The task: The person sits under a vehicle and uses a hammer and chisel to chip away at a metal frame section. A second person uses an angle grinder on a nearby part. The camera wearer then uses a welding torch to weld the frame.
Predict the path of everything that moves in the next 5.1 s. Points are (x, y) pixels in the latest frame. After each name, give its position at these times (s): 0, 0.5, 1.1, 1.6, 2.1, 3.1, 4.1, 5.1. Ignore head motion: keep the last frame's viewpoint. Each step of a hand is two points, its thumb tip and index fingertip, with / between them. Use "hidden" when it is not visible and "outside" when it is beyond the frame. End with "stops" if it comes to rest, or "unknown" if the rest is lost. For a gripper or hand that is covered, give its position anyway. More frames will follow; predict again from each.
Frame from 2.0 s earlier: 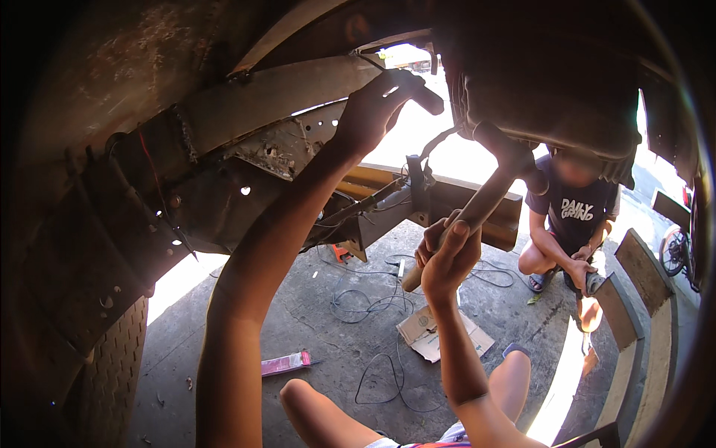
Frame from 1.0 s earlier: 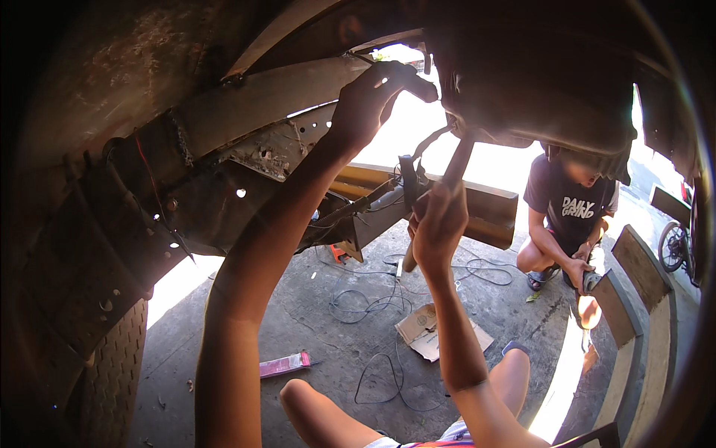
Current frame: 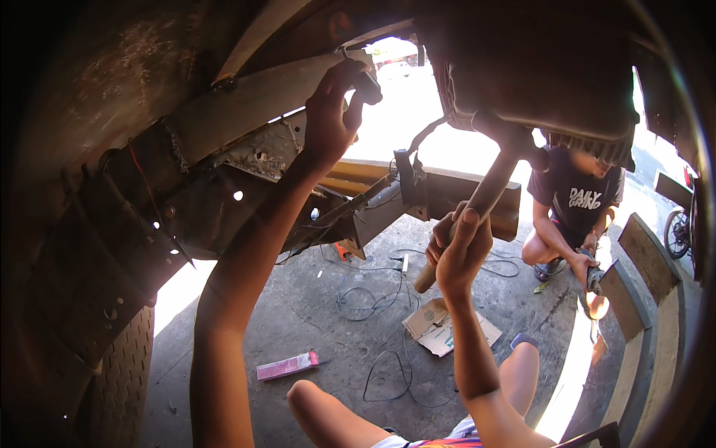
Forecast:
ball-peen hammer: (486, 193) (503, 209) (503, 214) (496, 215) (406, 188) (438, 203) (420, 216) (438, 212)
long black-handled screwdriver (chisel): (358, 75) (387, 91) (382, 81) (379, 82) (368, 82) (369, 90) stops
left hand: (365, 88)/(368, 69) (386, 117)/(410, 97) (398, 90)/(394, 74) (380, 107)/(394, 86) (375, 101)/(376, 81) (366, 114)/(387, 95) (377, 108)/(376, 87) (371, 116)/(377, 90)
right hand: (474, 207)/(453, 220) (491, 221)/(466, 231) (490, 228)/(466, 235) (479, 232)/(458, 240) (390, 210)/(385, 214) (414, 220)/(407, 225) (390, 213)/(384, 221) (418, 229)/(407, 236)

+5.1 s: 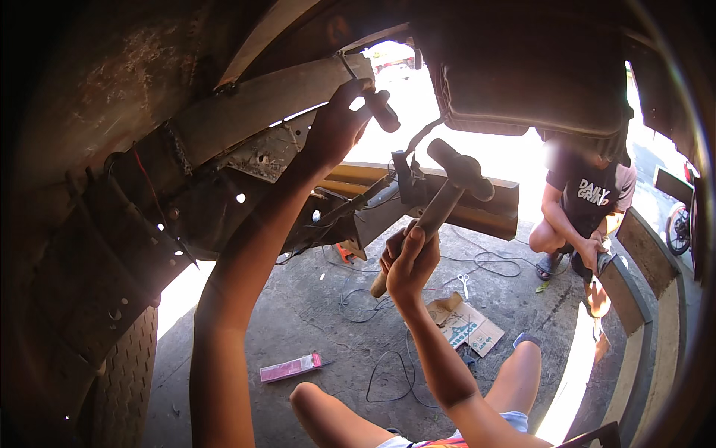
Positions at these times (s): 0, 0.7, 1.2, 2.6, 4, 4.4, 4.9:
ball-peen hammer: (436, 211) (449, 225) (439, 219) (417, 196) (432, 329) (434, 362) (436, 312)
long black-handled screwdriver (chisel): (367, 93) (367, 91) (369, 99) (362, 99) (230, 189) (255, 205) (362, 96)
left hand: (370, 118)/(376, 93) (369, 121)/(376, 94) (382, 119)/(379, 91) (365, 125)/(383, 109) (224, 251)/(180, 226) (255, 244)/(229, 231) (351, 117)/(381, 100)
right hand: (417, 227)/(407, 235) (425, 236)/(409, 232) (416, 233)/(402, 235) (405, 211)/(396, 224) (427, 330)/(429, 335) (427, 362)/(433, 364) (426, 323)/(431, 327)

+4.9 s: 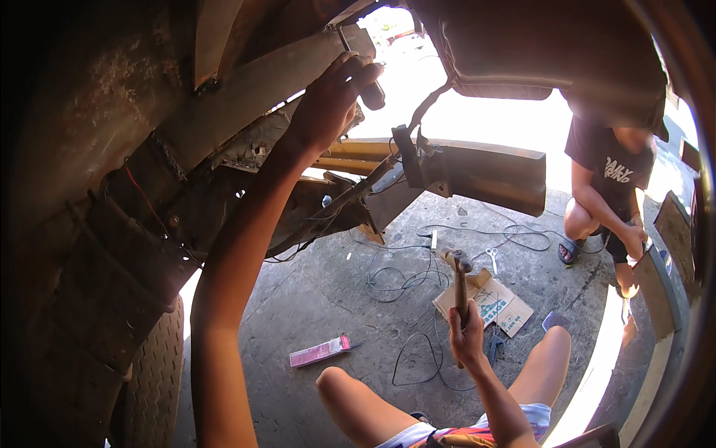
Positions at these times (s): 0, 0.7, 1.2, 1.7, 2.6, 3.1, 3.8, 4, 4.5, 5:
ball-peen hammer: (461, 297) (513, 222) (456, 182) (462, 193) (455, 196) (408, 190) (423, 195) (430, 193) (427, 145) (465, 175)
long black-handled screwdriver (chisel): (358, 69) (364, 53) (367, 62) (365, 62) (363, 67) (356, 57) (360, 66) (362, 64) (366, 49) (363, 59)
left hand: (350, 93)/(380, 70) (379, 53)/(386, 72) (372, 89)/(387, 63) (384, 73)/(389, 70) (385, 74)/(386, 75) (378, 61)/(379, 88) (356, 95)/(383, 71) (357, 95)/(383, 71) (386, 58)/(387, 66) (381, 67)/(387, 73)
right hand: (451, 309)/(456, 313) (467, 246)/(461, 219) (426, 204)/(436, 200) (428, 216)/(436, 214) (422, 220)/(434, 221) (391, 206)/(408, 200) (401, 217)/(417, 213) (408, 215)/(423, 212) (407, 177)/(420, 181) (431, 196)/(436, 202)

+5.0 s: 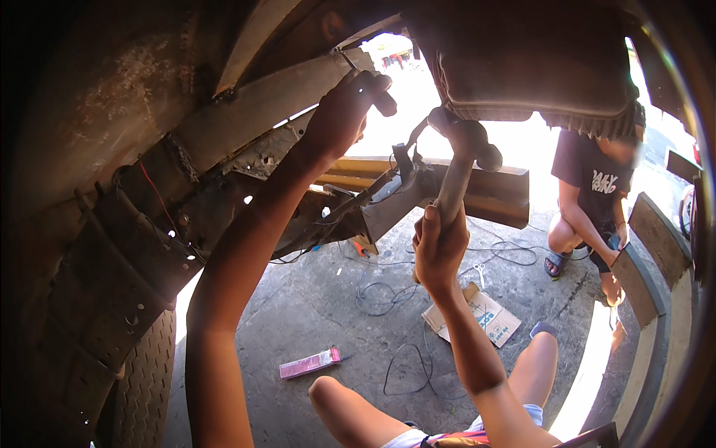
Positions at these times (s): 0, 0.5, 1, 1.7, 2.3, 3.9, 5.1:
ball-peen hammer: (453, 188) (417, 169) (433, 183) (433, 180) (462, 194) (441, 191) (484, 210)
left hand: (383, 91)/(387, 96) (380, 87)/(386, 86) (367, 105)/(385, 85) (385, 84)/(387, 87) (387, 81)/(383, 93) (377, 96)/(390, 85) (377, 88)/(383, 91)
right hand: (423, 206)/(427, 212) (404, 195)/(412, 195) (409, 206)/(415, 210) (406, 195)/(415, 195) (418, 194)/(422, 195) (415, 210)/(421, 212) (438, 215)/(438, 220)

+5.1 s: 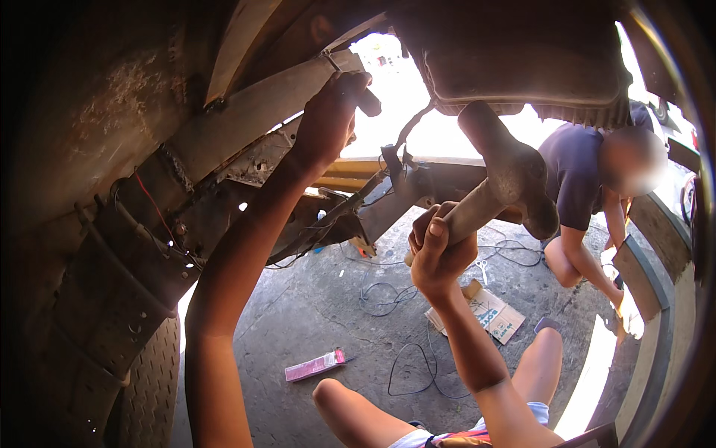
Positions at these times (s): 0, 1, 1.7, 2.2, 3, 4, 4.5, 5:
ball-peen hammer: (477, 207) (462, 194) (439, 183) (416, 151) (456, 349) (472, 387) stops
long black-handled screwdriver (chisel): (350, 84) (353, 76) (353, 81) (352, 73) (205, 325) (397, 370) (401, 377) (401, 377)
welding electrode holder with cable: hidden hidden hidden hidden hidden (493, 356) (492, 328) (473, 313)
left hand: (364, 89)/(370, 91) (361, 90)/(368, 84) (364, 86)/(372, 84) (354, 89)/(367, 69) (178, 382)/(147, 343) (393, 379)/(398, 370) (391, 357)/(390, 346) (212, 439)/(238, 387)
right hand: (429, 214)/(430, 220) (415, 202)/(421, 206) (412, 204)/(420, 206) (401, 177)/(411, 179) (451, 362)/(460, 355) (483, 368)/(499, 358) (481, 343)/(494, 337) (462, 334)/(469, 320)

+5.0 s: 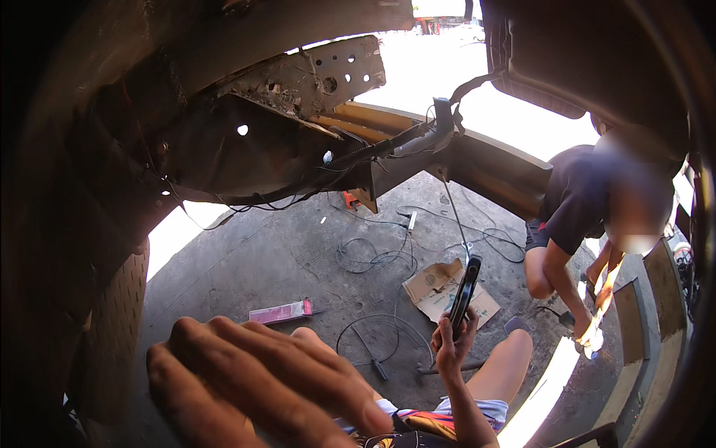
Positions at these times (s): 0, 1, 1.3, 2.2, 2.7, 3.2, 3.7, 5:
welding electrode holder with cable: (463, 298) (437, 93) (428, 79) (415, 73) (414, 68) (429, 77) (425, 74) (429, 70)
left hand: outside/(245, 434) (419, 78)/(423, 98) (406, 81)/(422, 95) (399, 87)/(409, 89) (400, 85)/(414, 85) (415, 100)/(421, 87) (414, 106)/(420, 90) (420, 107)/(423, 83)
right hand: (448, 317)/(457, 304) (422, 109)/(435, 91) (402, 101)/(426, 74) (389, 104)/(422, 68) (401, 99)/(424, 62) (423, 86)/(426, 66) (413, 99)/(422, 75) (424, 85)/(420, 76)

